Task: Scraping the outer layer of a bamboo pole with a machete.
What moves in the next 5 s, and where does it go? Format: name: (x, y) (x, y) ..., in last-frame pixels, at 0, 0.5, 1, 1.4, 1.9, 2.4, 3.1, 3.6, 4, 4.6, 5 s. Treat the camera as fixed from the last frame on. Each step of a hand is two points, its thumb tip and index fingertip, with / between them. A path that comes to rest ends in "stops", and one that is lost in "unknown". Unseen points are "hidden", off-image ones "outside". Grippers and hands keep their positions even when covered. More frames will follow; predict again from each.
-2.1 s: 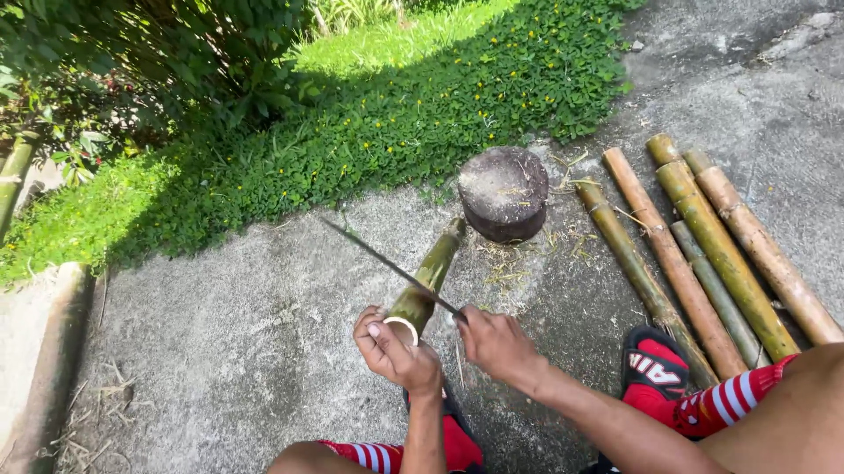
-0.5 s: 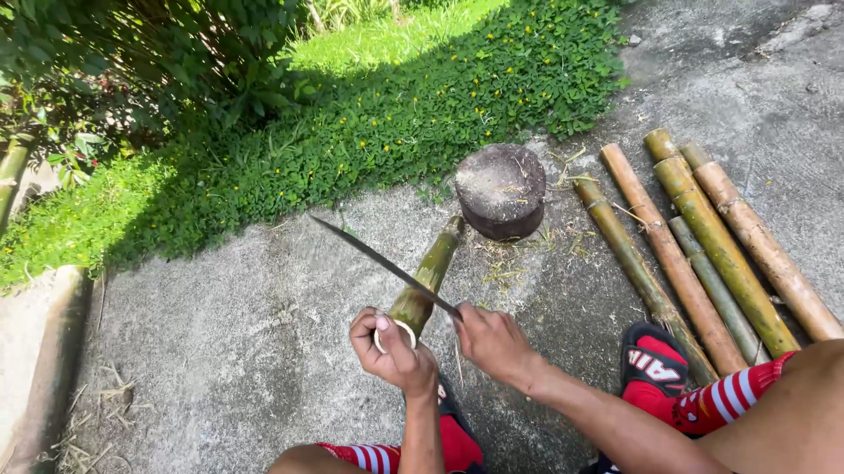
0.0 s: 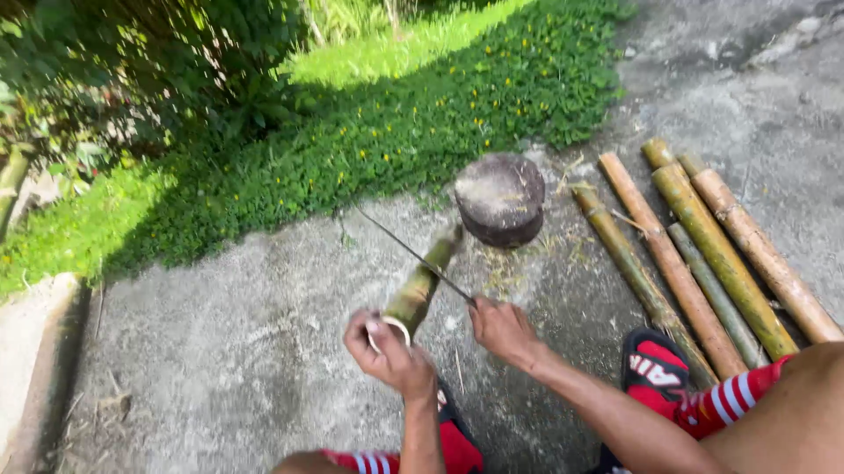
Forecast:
green bamboo pole: (421, 284) (428, 271) stops
machete: (422, 259) (381, 294) (370, 291) (381, 284) (394, 271) (387, 291) (386, 283) (399, 267) (424, 248) (394, 268) (386, 278)
left hand: (371, 314)/(371, 309) (378, 306)/(381, 314) (387, 306)/(388, 320) (388, 310)/(386, 321) (387, 309)/(386, 320) (384, 310)/(385, 323) (387, 307)/(390, 319) (387, 308)/(389, 318) (388, 310)/(388, 321) (394, 305)/(395, 313) (391, 303)/(391, 314)
right hand: (474, 301)/(478, 303) (460, 345)/(460, 338) (458, 339)/(458, 329) (459, 328)/(461, 323) (460, 325)/(465, 322) (464, 323)/(465, 321) (462, 329)/(464, 322) (462, 320)/(465, 317) (475, 305)/(479, 306) (463, 317)/(468, 316) (462, 325)/(464, 318)

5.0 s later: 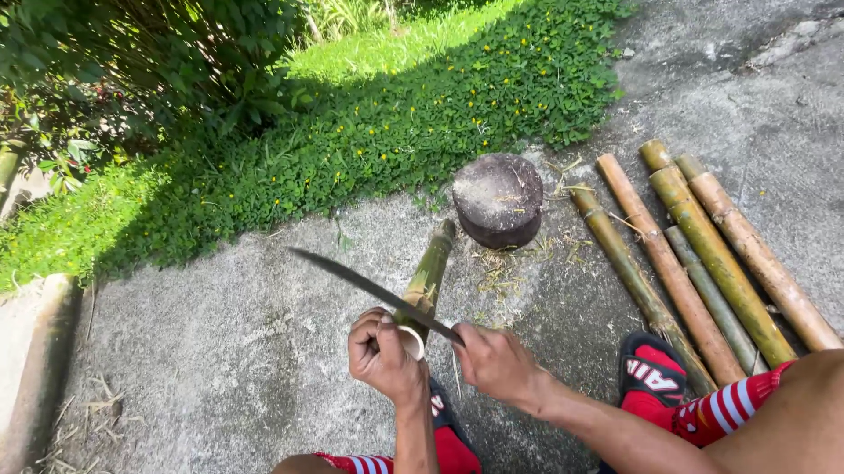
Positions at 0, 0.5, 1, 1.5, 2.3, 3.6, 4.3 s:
machete: (382, 295) (404, 280) (382, 298) (394, 287) (439, 273) (389, 291) (386, 299)
right hand: (458, 341)/(461, 335) (465, 321)/(469, 321) (461, 344)/(462, 340) (461, 337)/(467, 336) (486, 317)/(488, 320) (464, 336)/(468, 331) (461, 344)/(464, 340)

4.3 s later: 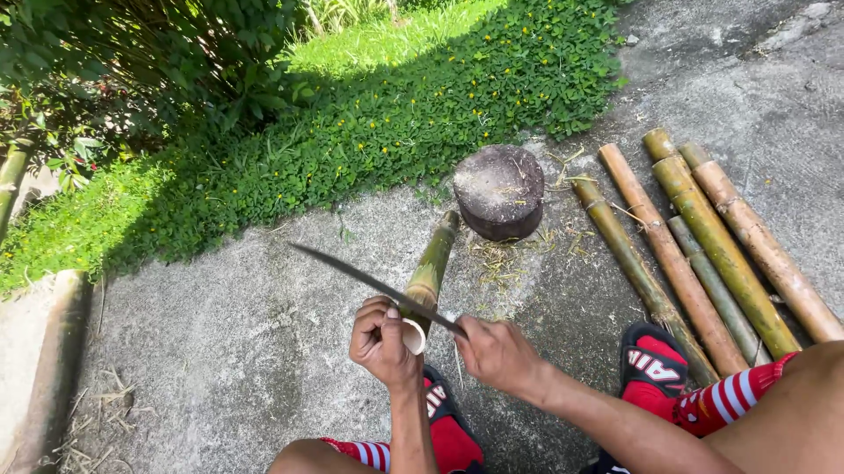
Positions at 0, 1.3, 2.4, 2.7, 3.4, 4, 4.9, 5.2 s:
green bamboo pole: (429, 276) (425, 284) (419, 276) (418, 278) (396, 259) (410, 263) (435, 271) (435, 272)
machete: (385, 290) (417, 266) (398, 264) (396, 269) (473, 251) (441, 239) (395, 275) (383, 289)
left hand: (392, 310)/(393, 321) (392, 309)/(391, 320) (379, 311)/(376, 321) (375, 310)/(373, 321) (322, 277)/(336, 264) (356, 279)/(370, 279) (385, 307)/(392, 304) (387, 310)/(394, 308)
right hand: (460, 333)/(463, 330) (470, 310)/(477, 314) (451, 315)/(456, 315) (455, 309)/(459, 309) (497, 300)/(497, 307) (492, 306)/(491, 313) (463, 333)/(465, 325) (464, 339)/(467, 328)

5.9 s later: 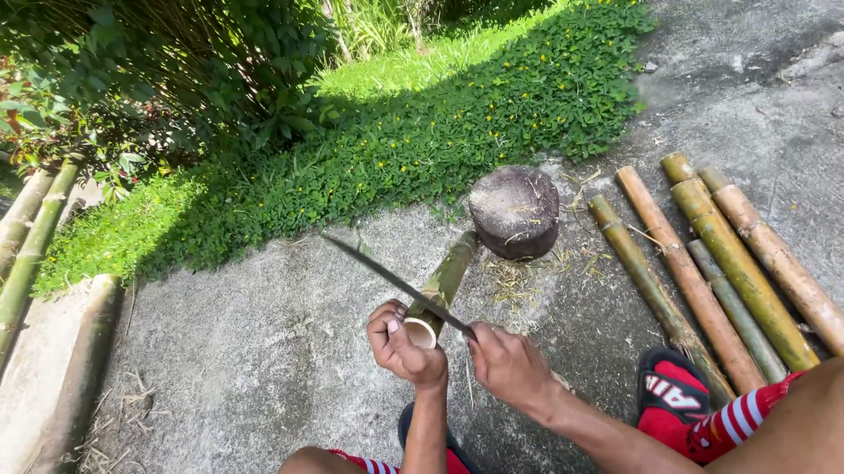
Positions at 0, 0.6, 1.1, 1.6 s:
machete: (404, 287) (434, 260) (395, 293) (421, 264)
right hand: (472, 343)/(475, 331) (487, 321)/(491, 322) (471, 346)/(472, 335) (480, 325)/(483, 316)

